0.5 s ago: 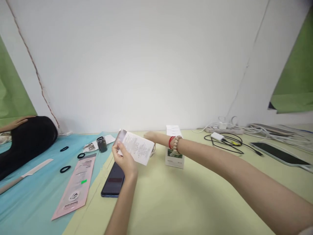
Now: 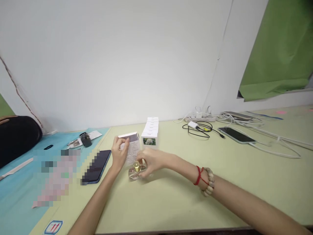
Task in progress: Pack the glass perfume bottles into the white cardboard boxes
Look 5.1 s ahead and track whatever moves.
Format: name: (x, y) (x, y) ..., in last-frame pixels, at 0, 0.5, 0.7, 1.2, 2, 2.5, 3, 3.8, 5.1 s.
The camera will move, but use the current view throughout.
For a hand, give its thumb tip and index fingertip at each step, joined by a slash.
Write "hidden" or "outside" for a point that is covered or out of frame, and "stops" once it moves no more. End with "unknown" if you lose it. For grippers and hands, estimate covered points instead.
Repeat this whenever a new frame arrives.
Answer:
white perfume box with red flower picture: (131, 148) (149, 162) (149, 160) (149, 162) (150, 161) (149, 160) stops
red-petal glass perfume bottle with gold cap: (137, 171) (147, 145) (149, 141) (148, 149) (149, 151) (148, 154) (148, 154) hidden hidden
left hand: (127, 140)/(126, 146) (149, 157)/(138, 146) (151, 159)/(140, 149) (152, 161)/(142, 150) (152, 161)/(147, 151) (151, 161)/(146, 152) (151, 161)/(140, 149) (142, 154)/(146, 151) (150, 160)/(148, 154)
right hand: (141, 175)/(142, 169) (154, 146)/(151, 141) (155, 144)/(152, 140) (152, 152)/(148, 145) (154, 152)/(149, 146) (151, 153)/(153, 155) (156, 151)/(156, 153) (157, 150)/(154, 146) (154, 149)/(149, 145)

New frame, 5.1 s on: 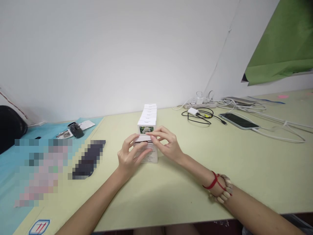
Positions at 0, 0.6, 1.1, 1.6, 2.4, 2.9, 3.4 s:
white perfume box with red flower picture: (148, 149) (146, 149) (146, 149) (147, 148) (149, 136) (145, 138) (145, 139)
left hand: (148, 150)/(146, 144) (148, 149)/(144, 146) (147, 147)/(141, 140) (159, 160)/(156, 146) (160, 143)/(138, 127) (154, 140)/(135, 132) (154, 141)/(135, 135)
right hand: (153, 139)/(147, 134) (153, 142)/(145, 141) (152, 146)/(145, 143) (152, 160)/(142, 151) (164, 117)/(165, 114) unknown

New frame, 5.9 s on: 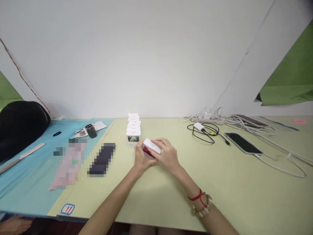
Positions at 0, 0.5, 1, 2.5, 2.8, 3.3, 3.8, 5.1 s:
white perfume box with red flower picture: (151, 148) (154, 148) (152, 149) (149, 150) (150, 150) (152, 156) (152, 155) (145, 158)
red-petal glass perfume bottle with gold cap: hidden hidden hidden hidden (152, 149) (155, 151) (158, 153) (170, 138)
left hand: (155, 156)/(144, 141) (154, 154)/(151, 144) (149, 153)/(151, 143) (154, 158)/(151, 140) (154, 157)/(151, 141) (159, 166)/(155, 147) (160, 164)/(155, 146) (154, 161)/(149, 146)
right hand: (151, 149)/(151, 143) (150, 151)/(157, 144) (151, 152)/(156, 147) (151, 154)/(150, 148) (155, 149)/(155, 149) (157, 158)/(151, 151) (156, 155)/(151, 152) (172, 137)/(169, 136)

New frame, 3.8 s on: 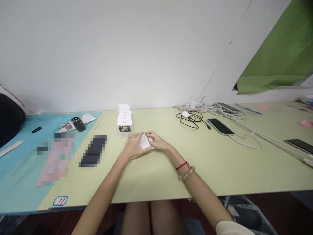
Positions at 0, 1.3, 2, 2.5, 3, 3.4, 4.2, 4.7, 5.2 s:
white perfume box with red flower picture: (143, 142) (137, 146) (122, 150) (122, 150) (122, 150) (120, 152) (174, 164) (180, 151) (184, 142)
red-petal glass perfume bottle with gold cap: (149, 140) (161, 126) (159, 129) (159, 128) (159, 130) stops
plain white cardboard insert: hidden (154, 133) (151, 138) (153, 139) (152, 134) (188, 127) (217, 142) stops
left hand: (151, 149)/(147, 134) (146, 148)/(140, 135) (150, 149)/(147, 133) (150, 148)/(148, 134) (153, 147)/(145, 129) (140, 152)/(133, 138) (167, 149)/(171, 151) (175, 142)/(168, 139) (162, 144)/(163, 137)
right hand: (147, 143)/(143, 140) (163, 125)/(160, 124) (163, 123)/(161, 123) (161, 126)/(160, 120) (153, 131)/(157, 119) (199, 125)/(199, 126) (183, 135)/(184, 130) (198, 126)/(195, 123) unknown

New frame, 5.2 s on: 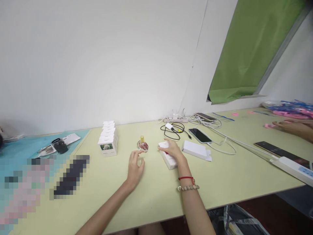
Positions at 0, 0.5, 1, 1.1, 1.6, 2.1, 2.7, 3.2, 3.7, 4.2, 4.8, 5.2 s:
white perfume box with red flower picture: (165, 155) (169, 148) (168, 145) stops
white perfume box with green flower picture: (107, 146) (106, 146) (119, 151) (121, 153) (122, 154) (123, 155) (122, 156) (122, 156) (121, 158) (125, 159) (124, 157) (120, 157)
left hand: (142, 158)/(143, 151) (115, 151)/(97, 145) (123, 157)/(112, 145) (126, 159)/(116, 146) (126, 159)/(119, 147) (127, 160)/(122, 148) (129, 160)/(121, 147) (128, 160)/(120, 147) (127, 160)/(121, 147) (130, 164)/(130, 150) (129, 163)/(129, 147) (126, 161)/(124, 146)

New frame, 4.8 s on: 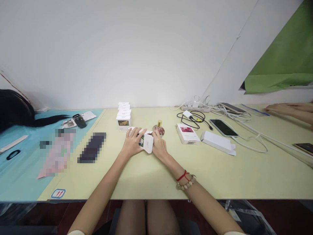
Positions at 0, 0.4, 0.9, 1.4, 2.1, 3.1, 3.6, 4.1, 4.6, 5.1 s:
white perfume box with green flower picture: (141, 140) (136, 139) (131, 134) (130, 133) (125, 137) stops
greenish glass perfume bottle: hidden (151, 135) (149, 139) (147, 140) stops
small silver bottle cap: hidden hidden (156, 134) (151, 132) (149, 133) (181, 150) (181, 150) (181, 150) (177, 149) (165, 140)
left hand: (146, 145)/(147, 131) (142, 143)/(141, 129) (139, 140)/(133, 124) (138, 138)/(130, 123) (149, 145)/(147, 136) (148, 144)/(147, 137) stops
right hand: (149, 140)/(148, 136) (150, 136)/(149, 133) (156, 133)/(155, 129) (151, 135)/(150, 128) (149, 136)/(148, 131) (153, 132)/(152, 128) (156, 130)/(157, 129) (172, 135)/(173, 134) (198, 176)/(197, 162) (163, 149)/(164, 145)

